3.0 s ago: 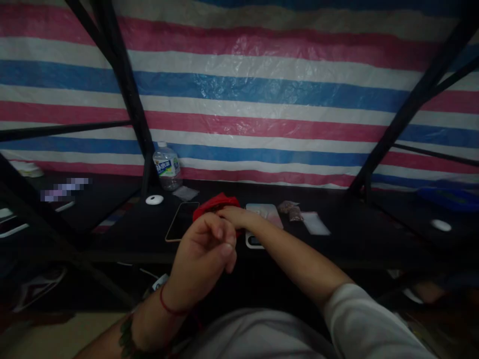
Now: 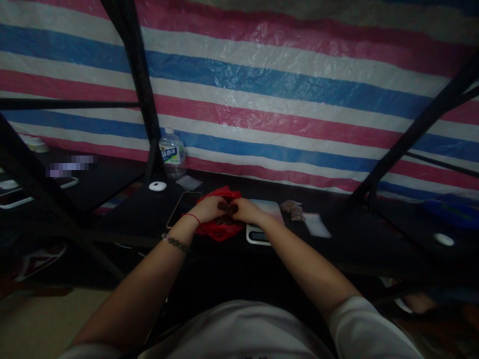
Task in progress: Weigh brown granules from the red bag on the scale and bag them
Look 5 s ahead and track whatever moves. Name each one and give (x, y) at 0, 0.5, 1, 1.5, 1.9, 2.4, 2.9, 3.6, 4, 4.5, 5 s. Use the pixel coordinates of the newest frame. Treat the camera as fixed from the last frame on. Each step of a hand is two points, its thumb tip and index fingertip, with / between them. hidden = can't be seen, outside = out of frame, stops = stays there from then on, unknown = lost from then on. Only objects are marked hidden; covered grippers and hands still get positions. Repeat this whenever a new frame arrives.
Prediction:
small clear measuring cup: (233, 207) (231, 204) (231, 204) (230, 201) (231, 198) (234, 204) (266, 208) stops
left hand: (229, 212)/(230, 211) (226, 202)/(231, 200) (226, 198)/(229, 198) (226, 195)/(228, 192) (225, 194)/(227, 191) (226, 201)/(229, 198) (227, 218)/(228, 216) (223, 214)/(227, 214) (226, 211)/(229, 212) (225, 218)/(226, 217) (228, 223)/(228, 217)
right hand: (232, 216)/(229, 213) (228, 215)/(226, 206) (228, 213)/(225, 203) (230, 205)/(230, 194) (232, 202)/(230, 187) (235, 209)/(232, 195) (265, 211)/(266, 201) (296, 219)/(292, 217) (294, 219)/(291, 218) (295, 219)/(291, 217) (299, 218)/(295, 217)

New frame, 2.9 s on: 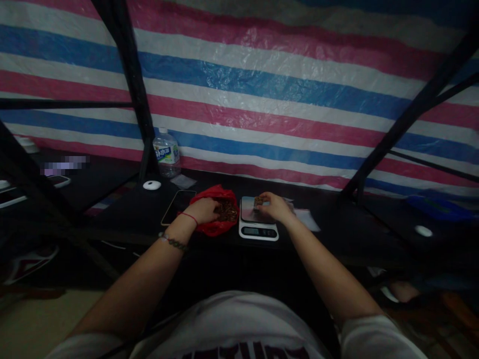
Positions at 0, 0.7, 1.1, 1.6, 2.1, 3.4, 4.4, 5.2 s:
small clear zip bag: hidden hidden hidden hidden hidden (269, 216) (257, 222) (255, 215)
left hand: (220, 214)/(222, 213) (217, 211)/(221, 211) (219, 208)/(223, 209) (218, 215)/(220, 214) (221, 219)/(222, 214) (258, 217)/(259, 210) (261, 232)/(257, 235) (255, 224)/(253, 229)
right hand: (258, 208)/(258, 198) (287, 215)/(283, 214) (285, 215)/(282, 214) (286, 215)/(282, 214) (290, 214)/(286, 213) (283, 205)/(277, 207) (257, 223)/(257, 234) (263, 223)/(255, 220)

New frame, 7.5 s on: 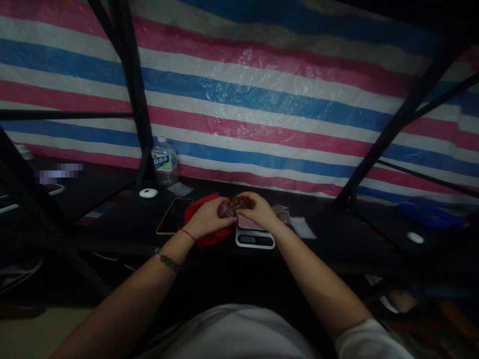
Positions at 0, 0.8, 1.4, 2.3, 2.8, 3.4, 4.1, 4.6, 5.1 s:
red plastic bag of brown granules: (208, 219) (208, 219) (208, 219) (211, 213) stops
small clear zip bag: (225, 208) (224, 205) (218, 217) (208, 234) (216, 241) (222, 232) (212, 238) (214, 238) (215, 236)
right hand: (238, 212)/(237, 198) (243, 208)/(239, 189) (250, 213)/(251, 197) (229, 188)/(225, 189) (221, 217)/(213, 214) (214, 218)/(208, 218) (211, 217)/(203, 216) (207, 222)/(203, 222) (214, 217)/(208, 218)

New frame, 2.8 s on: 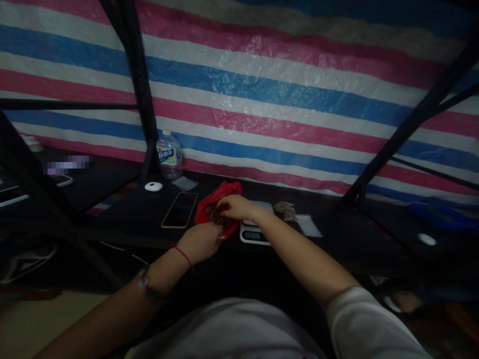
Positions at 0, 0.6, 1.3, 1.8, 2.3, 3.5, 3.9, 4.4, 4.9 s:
small clear zip bag: (220, 236) (226, 227) (216, 233) (219, 233) (220, 231) (219, 231) (219, 231) stops
left hand: (219, 237)/(221, 235) (225, 225)/(224, 230) (217, 235)/(216, 239) (219, 234)/(218, 239) (219, 233)/(218, 238) (218, 233)/(216, 236) (220, 233)/(216, 236) (220, 236)/(217, 241) (220, 238)/(217, 243)
right hand: (225, 212)/(218, 209) (218, 214)/(212, 213) (215, 213)/(207, 211) (211, 217)/(208, 217) (218, 213)/(212, 213) (265, 205)/(257, 202) (263, 204)/(256, 201) (241, 205)/(233, 204) (217, 225)/(208, 218)

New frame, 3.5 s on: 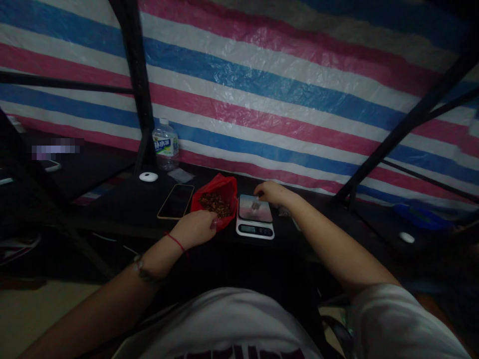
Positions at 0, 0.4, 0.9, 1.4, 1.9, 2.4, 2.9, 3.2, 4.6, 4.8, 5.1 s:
small clear zip bag: (216, 222) (216, 223) (215, 225) (216, 226) (218, 224) (219, 220) (216, 213) (215, 212) (206, 204) stops
left hand: (215, 225)/(213, 228) (216, 224)/(213, 228) (217, 228)/(214, 232) (217, 229)/(214, 234) (218, 226)/(217, 230) (220, 223)/(218, 227) (219, 216)/(218, 219) (218, 215)/(220, 216) (209, 206)/(210, 208) stops
right hand: (261, 200)/(254, 197) (260, 199)/(253, 196) (238, 198)/(231, 197) (213, 217)/(205, 211) (218, 206)/(212, 206) (256, 194)/(251, 191) (259, 201)/(253, 199) (258, 201)/(253, 197) unknown

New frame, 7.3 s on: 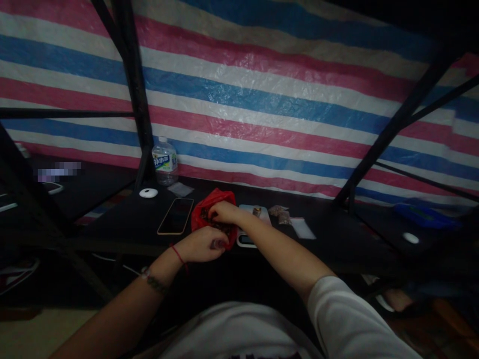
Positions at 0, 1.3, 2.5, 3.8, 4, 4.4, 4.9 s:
small clear zip bag: (219, 244) (214, 240) stops
left hand: (219, 249)/(226, 252) (217, 245)/(223, 247) (218, 242)/(223, 242) stops
right hand: (215, 219)/(209, 221) (217, 218)/(212, 220) (258, 208)/(253, 208) (258, 210)/(255, 202) (257, 212)/(253, 209) (260, 214)/(258, 207) (257, 208)/(252, 207)

